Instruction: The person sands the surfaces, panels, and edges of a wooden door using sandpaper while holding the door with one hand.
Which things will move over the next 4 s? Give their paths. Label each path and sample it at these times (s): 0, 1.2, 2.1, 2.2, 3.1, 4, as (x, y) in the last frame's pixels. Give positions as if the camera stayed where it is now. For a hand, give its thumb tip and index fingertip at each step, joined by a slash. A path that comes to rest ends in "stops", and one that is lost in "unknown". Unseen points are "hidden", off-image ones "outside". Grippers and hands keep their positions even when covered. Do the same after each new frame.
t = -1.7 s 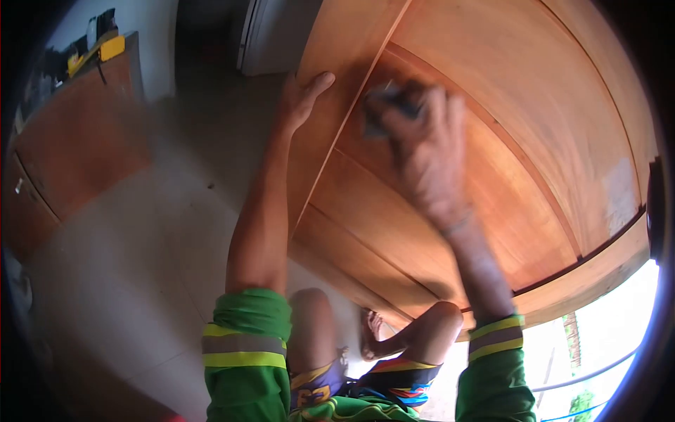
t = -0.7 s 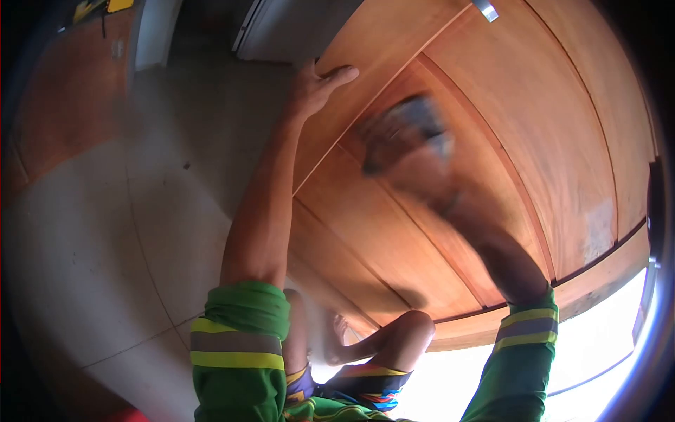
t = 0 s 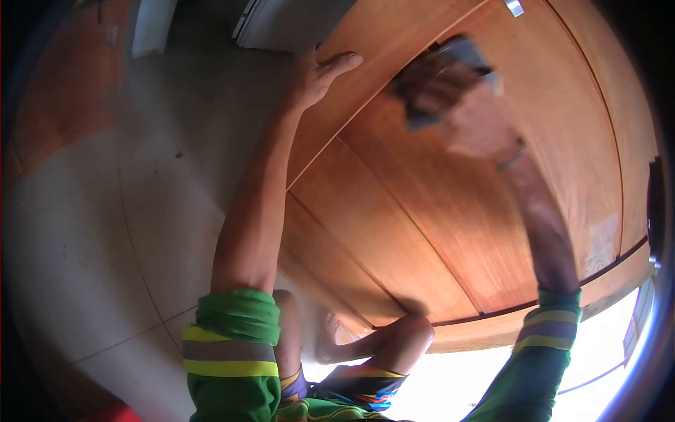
dark gray sandpaper sheet: (445, 81) (485, 82) (508, 141) (406, 185) (390, 187) (396, 162)
paneled wooden door: (543, 127) (553, 134) (546, 140) (546, 139) (547, 140) (541, 138)
left hand: (360, 61)/(334, 40) (374, 61)/(343, 41) (372, 57)/(354, 43) (374, 57)/(357, 45) (371, 57)/(360, 48) (368, 56)/(354, 48)
right hand: (434, 116)/(407, 91) (466, 99)/(449, 65) (482, 147)/(498, 99) (398, 194)/(388, 163) (388, 177)/(383, 160) (373, 177)/(369, 148)

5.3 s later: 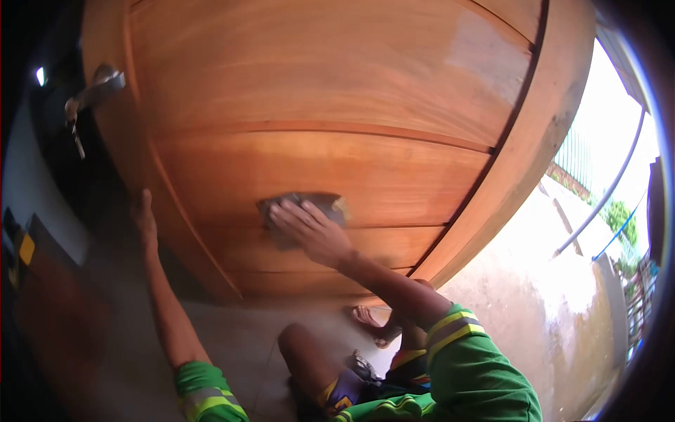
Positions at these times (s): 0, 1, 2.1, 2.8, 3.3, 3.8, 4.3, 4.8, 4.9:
dark gray sandpaper sheet: (302, 217) (417, 232) (472, 173) (435, 241) (459, 190) (453, 206) (428, 225) (453, 189) (437, 227)
paneled wooden door: (322, 84) (289, 118) (313, 92) (313, 84) (306, 89) stops
left hand: (146, 190)/(144, 186) (129, 208)/(124, 208) (132, 201)/(133, 202) (124, 206)/(126, 200) (127, 204)/(124, 205) (132, 201)/(131, 200) (132, 202)/(126, 203) unknown
right hand: (300, 236)/(274, 219) (396, 245)/(405, 220) (456, 183)/(486, 165) (413, 230)/(441, 214) (434, 190)/(468, 170) (434, 210)/(458, 188) (403, 228)/(434, 209) (433, 192)/(459, 174) (417, 222)/(442, 205)

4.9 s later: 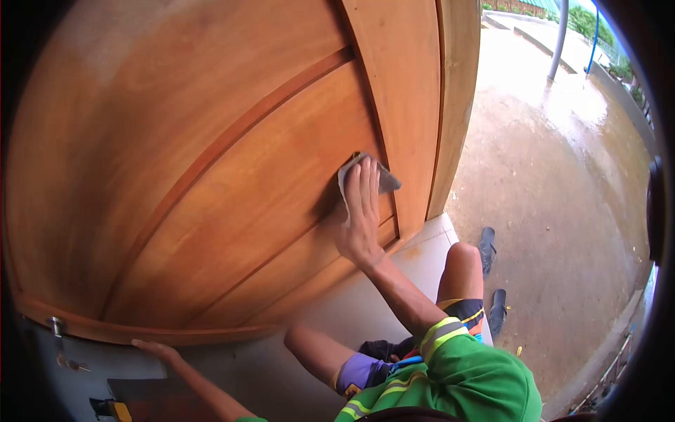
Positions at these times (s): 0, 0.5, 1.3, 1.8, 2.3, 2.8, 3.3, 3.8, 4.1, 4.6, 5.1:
dark gray sandpaper sheet: (365, 184) (295, 184) (339, 149) (307, 166) (235, 190) (186, 217) (358, 95) (377, 141) (376, 118) (405, 192) (391, 190)
paneled wooden door: (163, 121) (161, 139) (163, 144) (165, 144) (159, 140) (153, 143) (159, 125) (164, 112) (159, 115) (166, 115) (165, 120)
left hand: (132, 343)/(133, 337) (132, 344)/(136, 338) (133, 339)/(138, 332) (135, 340)/(137, 331) (133, 338)/(135, 328) (138, 339)/(138, 331) (136, 343)/(139, 335) (134, 349)/(138, 342) (137, 349)/(139, 341) (140, 355)/(143, 347) (139, 357)/(141, 349)
right hand: (338, 192)/(350, 153) (232, 230)/(243, 183) (289, 186)/(313, 142) (255, 196)/(277, 142) (208, 221)/(212, 163) (183, 254)/(159, 197) (319, 129)/(340, 66) (350, 161)/(366, 111) (383, 153)/(394, 62) (400, 218)/(404, 185) (376, 203)/(392, 185)

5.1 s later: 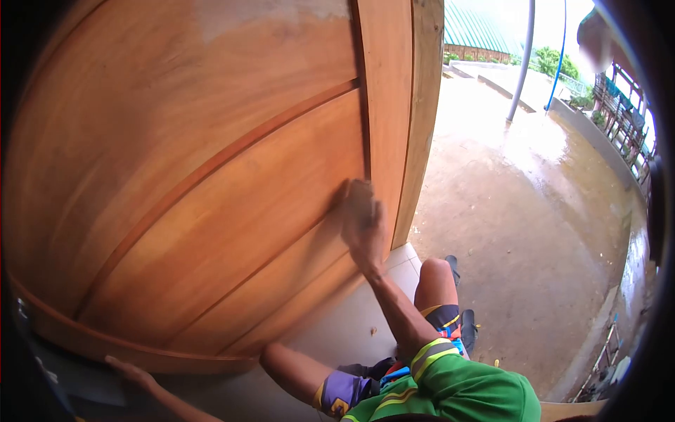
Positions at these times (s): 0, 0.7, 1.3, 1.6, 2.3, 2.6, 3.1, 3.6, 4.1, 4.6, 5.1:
dark gray sandpaper sheet: (362, 203) (374, 187) (375, 197) (386, 171) (362, 101) (371, 199) (371, 181) (372, 193) (373, 192) (344, 150) (342, 155)
right hand: (349, 214)/(363, 198) (365, 190)/(376, 174) (367, 197)/(373, 194) (376, 169)/(386, 162) (351, 82)/(368, 70) (368, 205)/(373, 196) (370, 186)/(373, 177) (373, 195)/(375, 186) (371, 203)/(375, 191) (339, 170)/(371, 120) (341, 177)/(357, 128)

